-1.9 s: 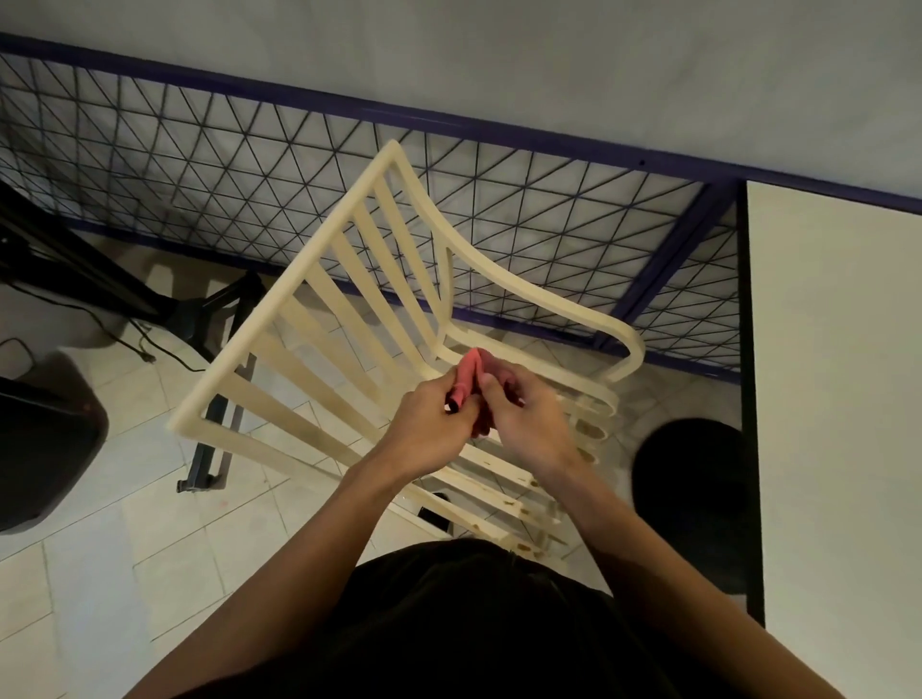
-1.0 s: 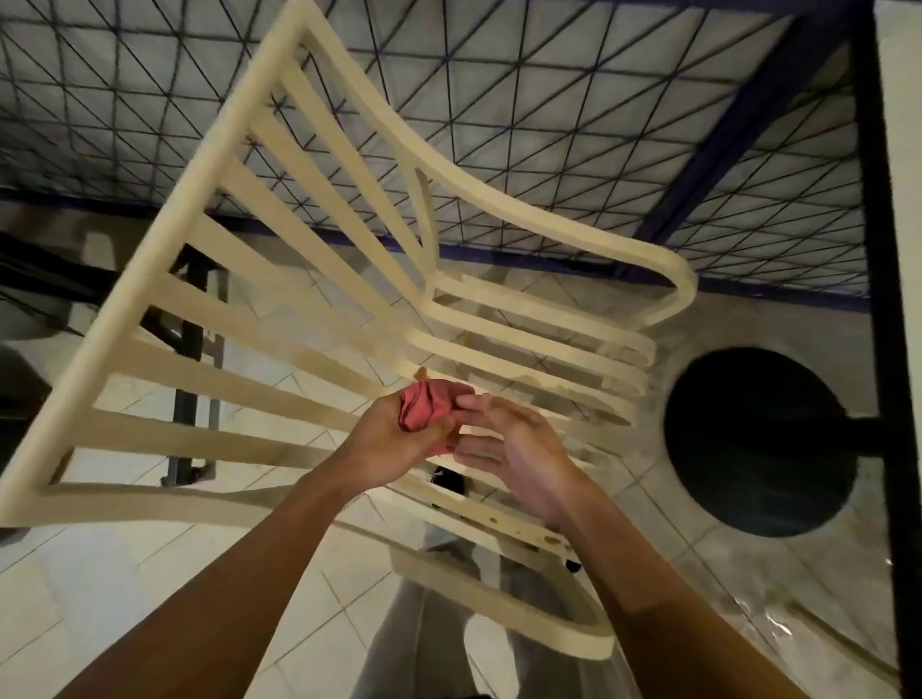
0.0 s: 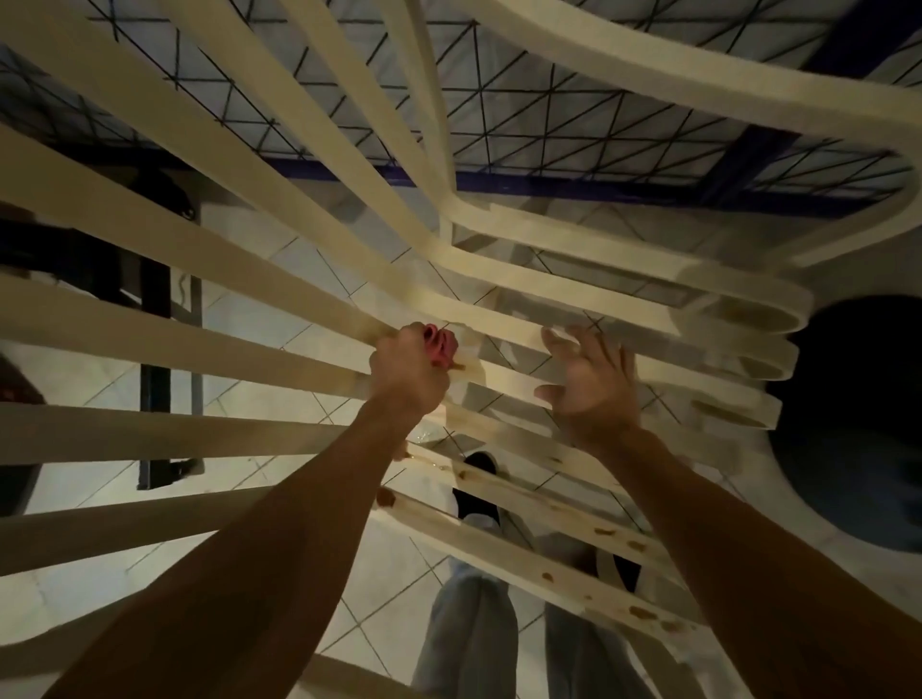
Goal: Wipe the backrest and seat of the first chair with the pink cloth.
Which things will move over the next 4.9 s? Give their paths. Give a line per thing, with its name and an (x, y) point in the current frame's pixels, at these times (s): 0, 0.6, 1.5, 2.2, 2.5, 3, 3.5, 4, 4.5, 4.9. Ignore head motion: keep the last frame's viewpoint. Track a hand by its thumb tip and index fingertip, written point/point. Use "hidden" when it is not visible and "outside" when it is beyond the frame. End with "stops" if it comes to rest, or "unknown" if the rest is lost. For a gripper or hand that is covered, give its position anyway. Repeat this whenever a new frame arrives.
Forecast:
pink cloth: (438, 346) (468, 354) (522, 373) (452, 333) (458, 335) (458, 332) (534, 352) (447, 342) (584, 388) (626, 409)
left hand: (442, 359)/(430, 348) (457, 370)/(463, 350) (512, 384)/(517, 357) (428, 339)/(445, 305) (439, 341)/(446, 310) (463, 339)/(449, 326) (556, 367)/(526, 360) (450, 350)/(426, 331) (599, 395)/(585, 388) (634, 416)/(629, 386)
right hand: (541, 384)/(548, 327) (575, 397)/(600, 329) (610, 417)/(635, 341) (615, 412)/(635, 336) (619, 413)/(638, 339) (618, 414)/(639, 339) (619, 413)/(644, 341) (619, 411)/(646, 339) (633, 406)/(648, 339) (649, 376)/(643, 354)

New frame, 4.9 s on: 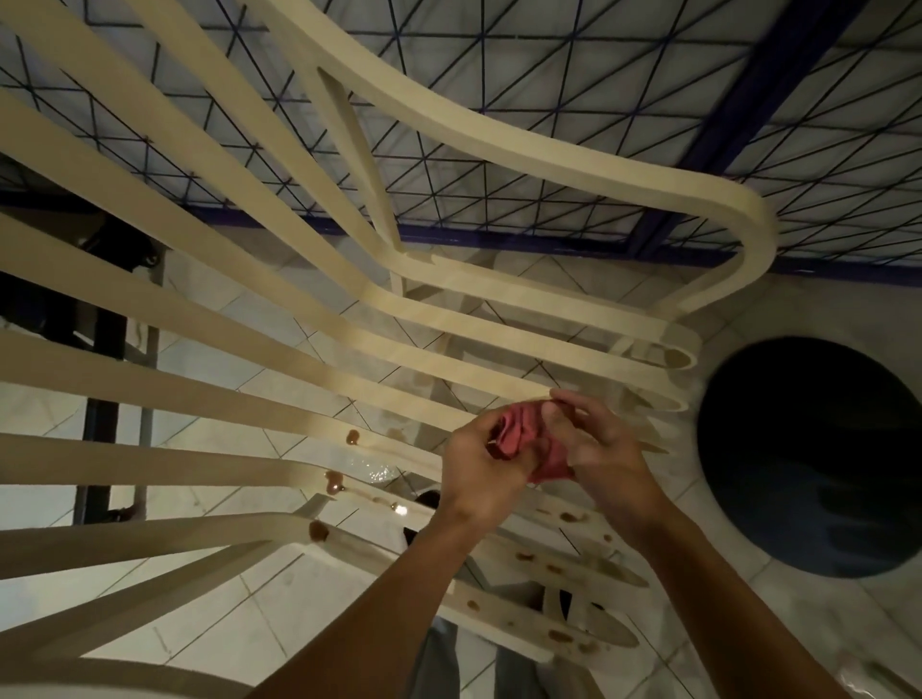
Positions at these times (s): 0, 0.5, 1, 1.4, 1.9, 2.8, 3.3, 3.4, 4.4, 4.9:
pink cloth: (530, 437) (596, 447) (652, 536) (641, 541) (609, 526) (611, 524) (539, 508) (565, 520) (583, 514) (486, 480)
left hand: (539, 443)/(535, 417) (574, 445)/(592, 426) (504, 431)/(497, 369) (500, 445)/(493, 376) (501, 446)/(494, 379) (501, 447)/(494, 378) (502, 448)/(494, 378) (502, 447)/(494, 377) (480, 430)/(489, 383) (426, 393)/(431, 346)
right hand: (546, 406)/(544, 388) (608, 443)/(599, 420) (618, 546)/(632, 515) (614, 566)/(628, 520) (604, 538)/(592, 504) (602, 532)/(597, 507) (534, 519)/(536, 478) (555, 535)/(558, 491) (565, 522)/(574, 494) (477, 482)/(490, 462)

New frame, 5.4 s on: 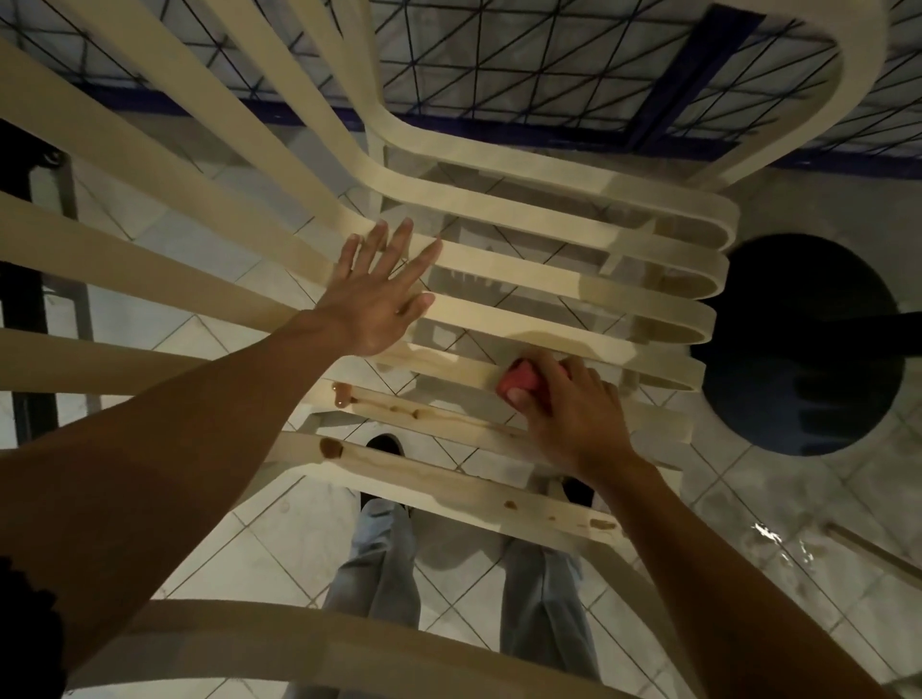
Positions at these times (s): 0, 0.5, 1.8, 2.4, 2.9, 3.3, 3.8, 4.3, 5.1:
pink cloth: (520, 382) (444, 355) (403, 347) (358, 337) (400, 342) (351, 338) (436, 352) (348, 303) (371, 315)
left hand: (429, 291)/(436, 236) (428, 294)/(435, 238) (364, 286)/(422, 230) (374, 290)/(422, 236) (357, 274)/(419, 235) (376, 287)/(421, 238) (369, 274)/(398, 257) (348, 306)/(331, 255) (355, 328)/(362, 292)
right hand: (508, 388)/(518, 360) (432, 366)/(448, 330) (386, 355)/(401, 320) (343, 349)/(362, 312) (390, 348)/(409, 326) (336, 343)/(351, 303) (419, 373)/(435, 333) (433, 313)/(423, 302) (477, 352)/(477, 305)

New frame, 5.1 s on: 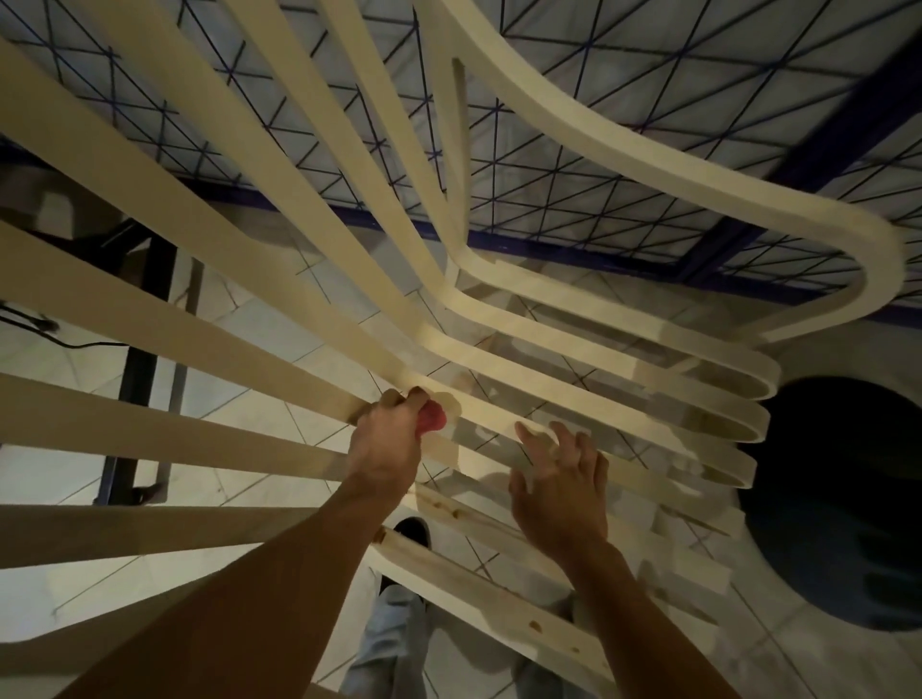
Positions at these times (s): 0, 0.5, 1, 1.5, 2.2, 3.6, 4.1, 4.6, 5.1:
pink cloth: (429, 417) (427, 415) (490, 455) (565, 473) (772, 581) (677, 620) (638, 606) (685, 626) (615, 599)
left hand: (414, 427)/(425, 395) (410, 428)/(421, 389) (502, 466)/(495, 425) (556, 481)/(560, 438) (564, 500)/(574, 433) stops
right hand: (519, 468)/(523, 422) (522, 471)/(524, 418) (530, 465)/(522, 430) (561, 453)/(559, 416) (750, 569)/(766, 528) (660, 610)/(666, 590) (624, 592)/(627, 566) (672, 620)/(672, 587) (605, 581)/(607, 547)

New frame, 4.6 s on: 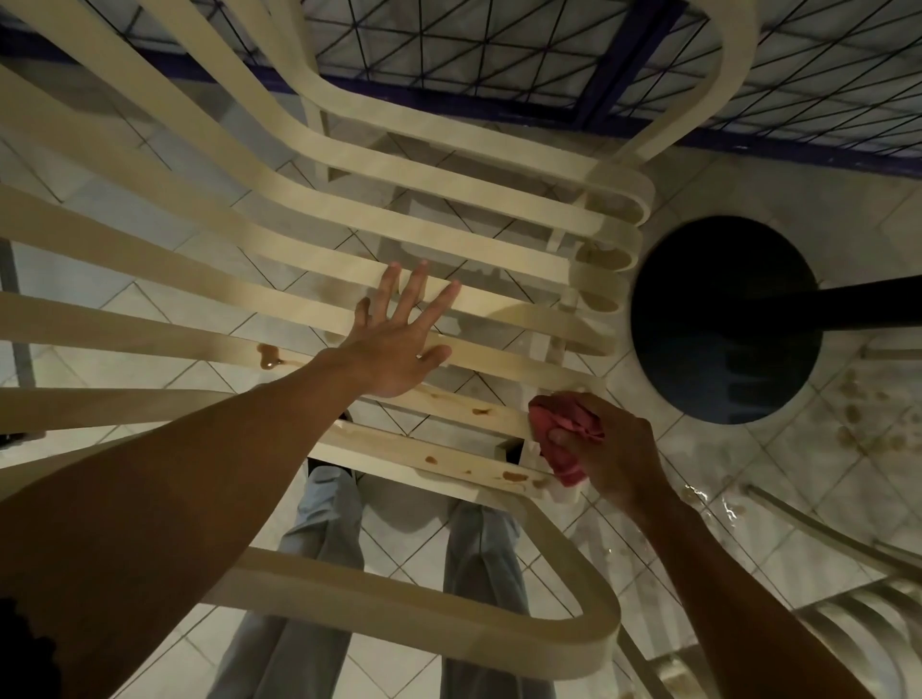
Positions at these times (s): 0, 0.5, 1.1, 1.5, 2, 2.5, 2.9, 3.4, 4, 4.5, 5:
pink cloth: (562, 431) (499, 420) (518, 419) (478, 413) (515, 423) (470, 410) (525, 423) (432, 397) (425, 396) (422, 398) (357, 382)
left hand: (447, 349)/(454, 282) (447, 348)/(454, 281) (440, 348)/(434, 263) (419, 348)/(396, 249) (419, 348)/(400, 250) (417, 348)/(399, 250) (419, 348)/(400, 250) (420, 347)/(399, 249) (410, 330)/(401, 251) (374, 325)/(354, 228) (372, 322)/(355, 229)
right hand: (550, 429)/(553, 403) (487, 405)/(492, 378) (509, 412)/(513, 390) (473, 405)/(480, 378) (504, 413)/(511, 388) (465, 404)/(472, 373) (514, 414)/(517, 393) (431, 387)/(437, 362) (424, 388)/(435, 361) (419, 390)/(428, 362) (353, 367)/(364, 348)

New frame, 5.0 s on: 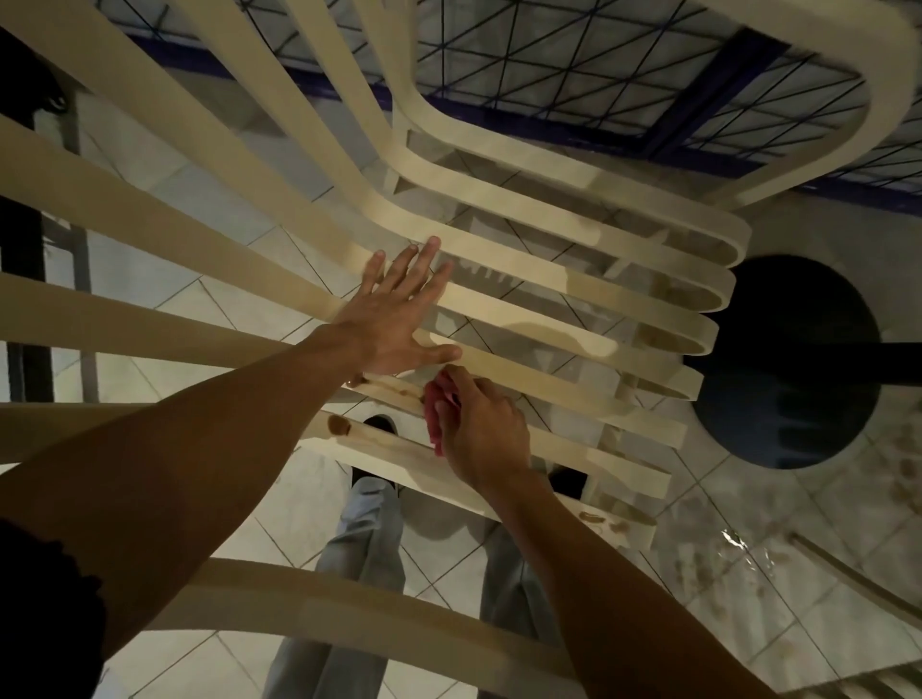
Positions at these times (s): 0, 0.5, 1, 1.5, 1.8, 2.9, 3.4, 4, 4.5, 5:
pink cloth: (439, 409) (529, 439) (625, 472) (515, 434) (441, 410) (369, 384) (378, 386) (387, 377) (391, 373) (376, 379)
left hand: (460, 350)/(449, 255) (458, 350)/(447, 255) (463, 351)/(451, 258) (450, 343)/(448, 255) (446, 344)/(446, 262) (432, 328)/(446, 260) (350, 342)/(384, 335) (370, 379)/(377, 371) (383, 396)/(395, 366) (393, 356)/(398, 380)
right hand: (440, 395)/(446, 374) (528, 431)/(531, 401) (616, 463)/(609, 444) (509, 423)/(504, 406) (435, 394)/(434, 375) (364, 374)/(379, 345) (390, 384)/(394, 356) (404, 347)/(405, 353) (475, 377)/(475, 358) (481, 375)/(477, 361)

